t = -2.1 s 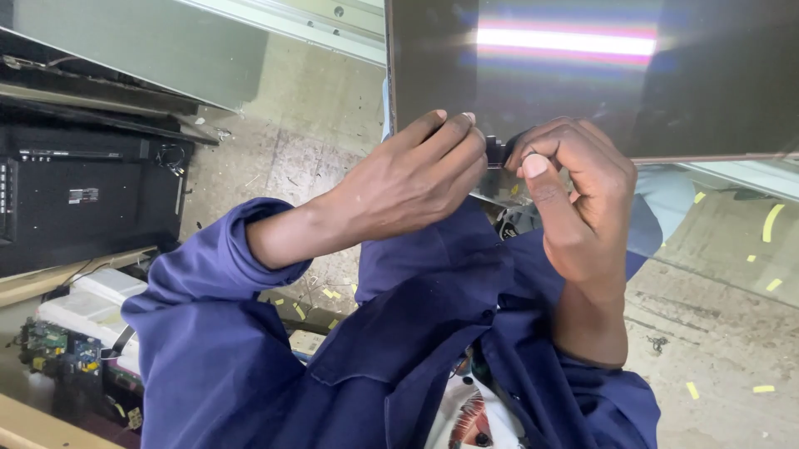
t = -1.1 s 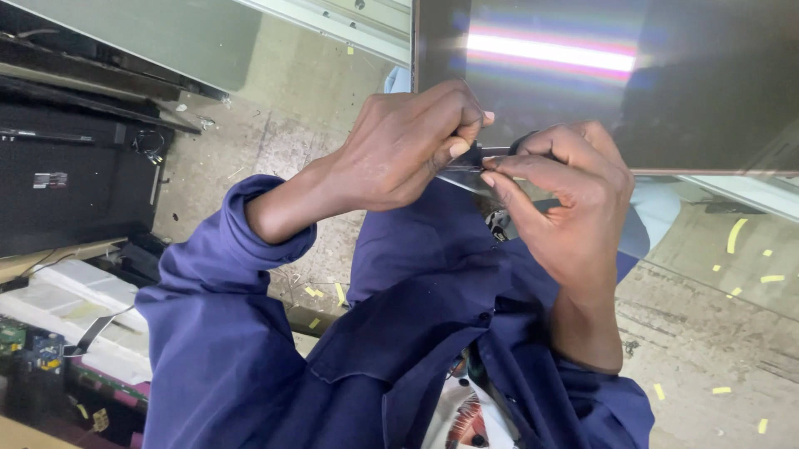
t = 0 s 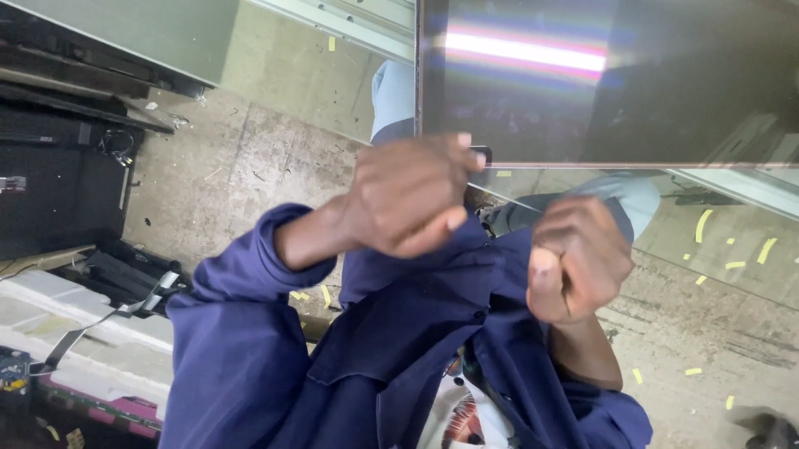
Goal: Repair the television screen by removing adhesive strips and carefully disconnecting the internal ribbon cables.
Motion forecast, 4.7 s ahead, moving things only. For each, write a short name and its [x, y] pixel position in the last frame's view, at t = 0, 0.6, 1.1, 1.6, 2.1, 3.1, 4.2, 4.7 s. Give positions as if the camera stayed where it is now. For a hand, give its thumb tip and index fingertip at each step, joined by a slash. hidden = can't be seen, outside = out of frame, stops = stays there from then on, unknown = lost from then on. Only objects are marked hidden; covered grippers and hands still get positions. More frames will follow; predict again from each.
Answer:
dark glossy LCD screen panel: [608, 82] [608, 82] [616, 78] [603, 69] [608, 74] [600, 70] stops
left hand: [455, 212]/[456, 209] [508, 263]/[479, 250] [473, 157]/[489, 80] [454, 141]/[479, 102] [477, 143]/[465, 153] [434, 98]/[449, 120] [472, 153]/[458, 141] [469, 150]/[461, 142]
right hand: [547, 252]/[535, 258] [528, 226]/[549, 225] [541, 162]/[562, 112] [526, 149]/[547, 110] [528, 151]/[547, 110] [489, 152]/[494, 138] [494, 144]/[491, 159] [491, 148]/[485, 154]

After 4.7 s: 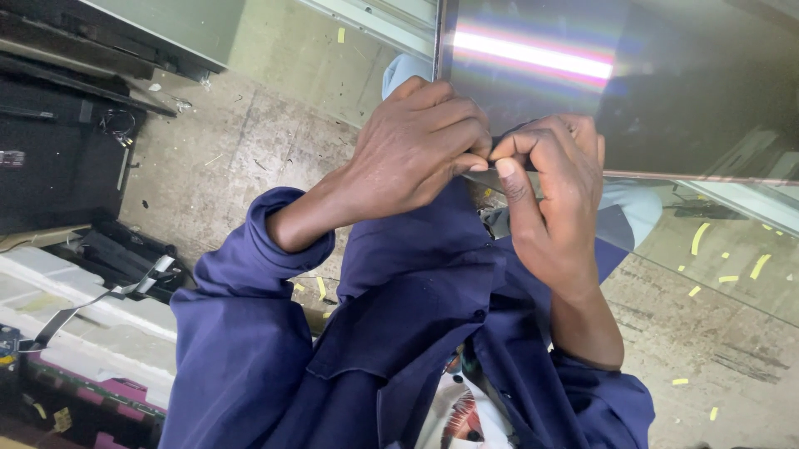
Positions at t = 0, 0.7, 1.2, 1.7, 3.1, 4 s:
left hand: [483, 161]/[474, 152] [467, 145]/[466, 151] [468, 155]/[462, 155] [496, 191]/[490, 184] [466, 165]/[478, 89] [461, 167]/[462, 165]
right hand: [506, 161]/[497, 166] [483, 162]/[486, 172] [519, 162]/[515, 187] [501, 187]/[507, 194] [503, 173]/[492, 172] [494, 168]/[487, 151]

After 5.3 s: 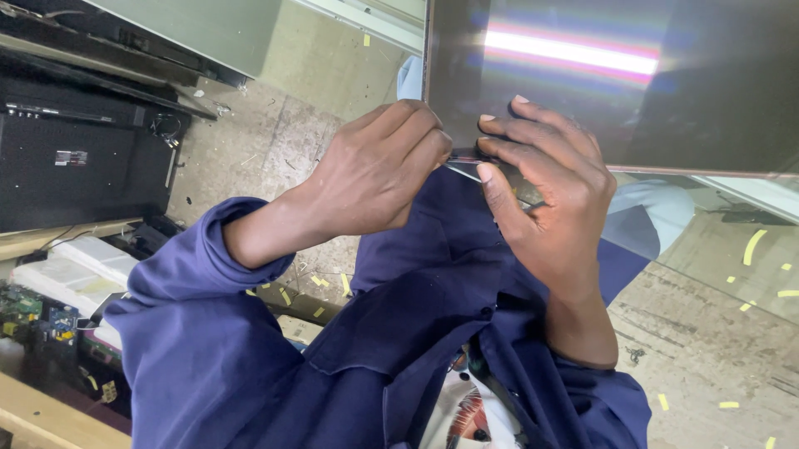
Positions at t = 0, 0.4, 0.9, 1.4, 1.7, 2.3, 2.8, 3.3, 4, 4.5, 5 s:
dark glossy LCD screen panel: [612, 84] [605, 83] [592, 72] [597, 72] [605, 73] [600, 75] [596, 73] [593, 73] [593, 69] [596, 60] outside
left hand: [429, 146]/[434, 153] [397, 130]/[431, 127] [396, 143]/[424, 144] [431, 148]/[444, 146] [470, 161]/[467, 142] [441, 152]/[447, 150] [455, 159]/[452, 151] [441, 152]/[441, 147] [336, 156]/[369, 178] [421, 156]/[423, 117] [457, 137]/[478, 88]
right hand: [484, 157]/[480, 144] [478, 156]/[477, 148] [461, 146]/[462, 160] [476, 155]/[484, 164] [481, 153]/[487, 163] [460, 156]/[470, 144] [466, 152]/[471, 162] [475, 150]/[476, 135] [462, 151]/[458, 144] [479, 157]/[475, 134] [624, 165]/[718, 103]

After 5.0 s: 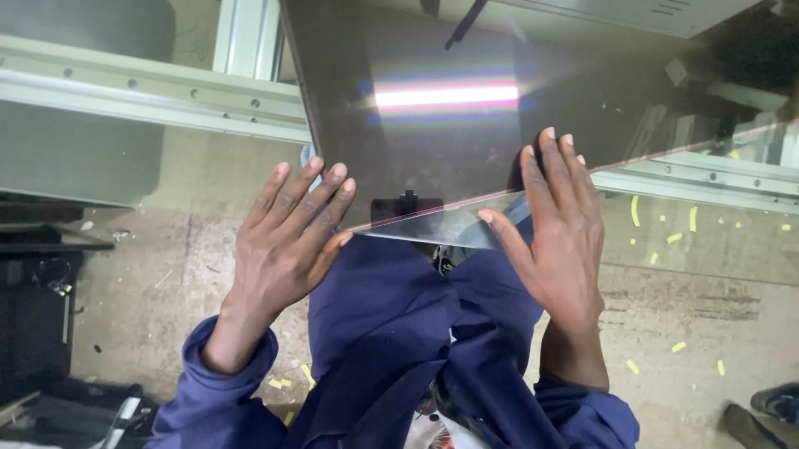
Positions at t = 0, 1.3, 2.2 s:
dark glossy LCD screen panel: [524, 81] [430, 101] [425, 184]
left hand: [350, 229]/[353, 186] [392, 268]/[387, 222] [416, 274]/[417, 268]
right hand: [486, 209]/[526, 149] [531, 164]/[528, 117] [533, 170]/[543, 172]

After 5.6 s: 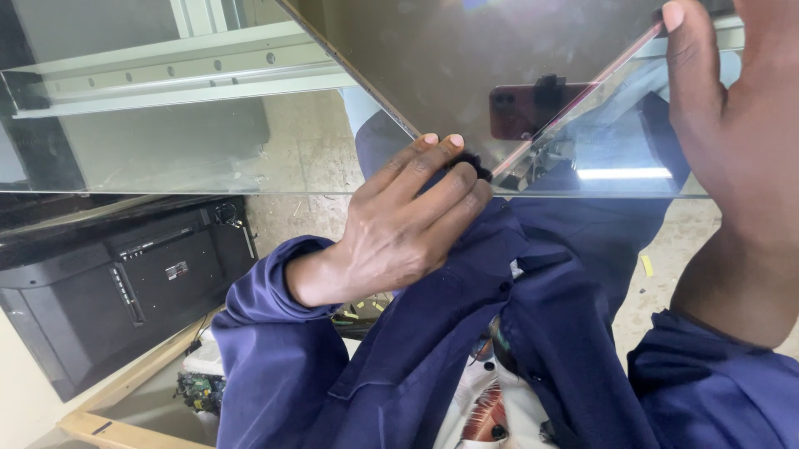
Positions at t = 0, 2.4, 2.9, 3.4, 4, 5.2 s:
dark glossy LCD screen panel: [481, 62] [482, 59] [485, 56] [487, 52] [490, 45] [477, 52]
left hand: [468, 183]/[481, 187] [433, 194]/[446, 201] [221, 252]/[241, 252] [267, 223]/[289, 229] [325, 198]/[317, 197] [436, 192]/[430, 166]

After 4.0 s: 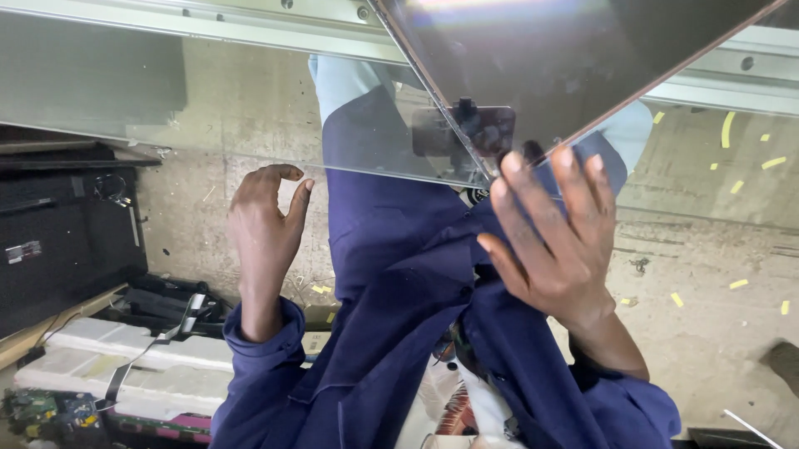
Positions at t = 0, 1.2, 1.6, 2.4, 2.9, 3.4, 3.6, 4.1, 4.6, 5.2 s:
dark glossy LCD screen panel: [549, 60] [536, 63] [534, 68] [526, 70] [524, 66] [527, 67] [529, 64] [524, 64] [525, 65] [530, 67]
left hand: [308, 180]/[294, 177] [490, 182]/[485, 156] [481, 182]/[478, 152] [466, 179]/[468, 152] [470, 185]/[470, 150] [461, 172]/[472, 150] [469, 175]/[474, 150] [468, 178]/[472, 150] [468, 178]/[473, 150] [457, 180]/[472, 152]
right hand: [484, 242]/[496, 183] [551, 115]/[609, 23] [552, 107]/[608, 21] [540, 113]/[599, 30] [541, 110]/[601, 29] stops

